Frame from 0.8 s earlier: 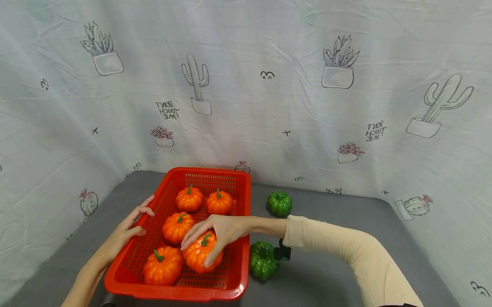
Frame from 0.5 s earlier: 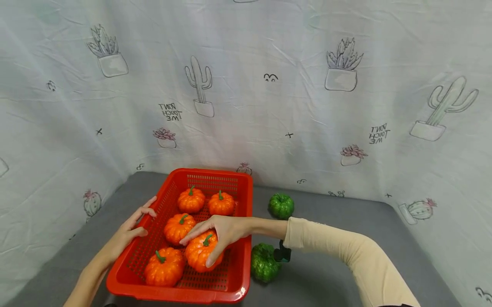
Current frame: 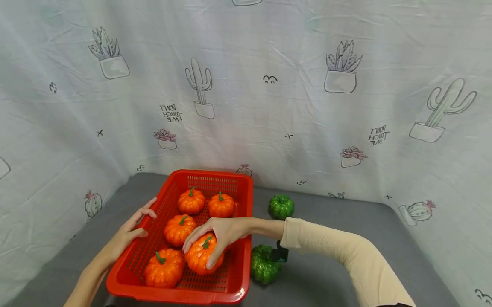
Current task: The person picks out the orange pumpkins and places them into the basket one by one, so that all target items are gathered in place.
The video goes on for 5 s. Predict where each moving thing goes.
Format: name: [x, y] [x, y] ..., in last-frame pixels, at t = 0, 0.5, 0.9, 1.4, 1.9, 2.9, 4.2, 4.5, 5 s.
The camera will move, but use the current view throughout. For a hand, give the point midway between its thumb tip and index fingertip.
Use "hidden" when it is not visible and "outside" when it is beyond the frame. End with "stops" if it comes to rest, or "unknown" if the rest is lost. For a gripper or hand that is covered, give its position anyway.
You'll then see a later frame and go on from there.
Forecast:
orange pumpkin: [204, 254] [203, 258] [204, 261] [205, 264] [206, 266] [205, 273] stops
right hand: [194, 260] [193, 266] [193, 269] [195, 270] [198, 273] [195, 282] [199, 281] stops

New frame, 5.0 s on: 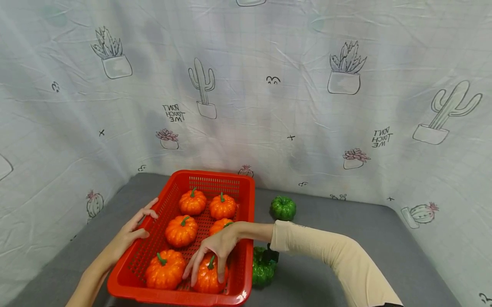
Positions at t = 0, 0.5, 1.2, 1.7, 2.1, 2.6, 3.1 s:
right hand: [203, 283] [204, 282] [205, 283] [204, 278] [207, 272] [218, 249] [263, 223]

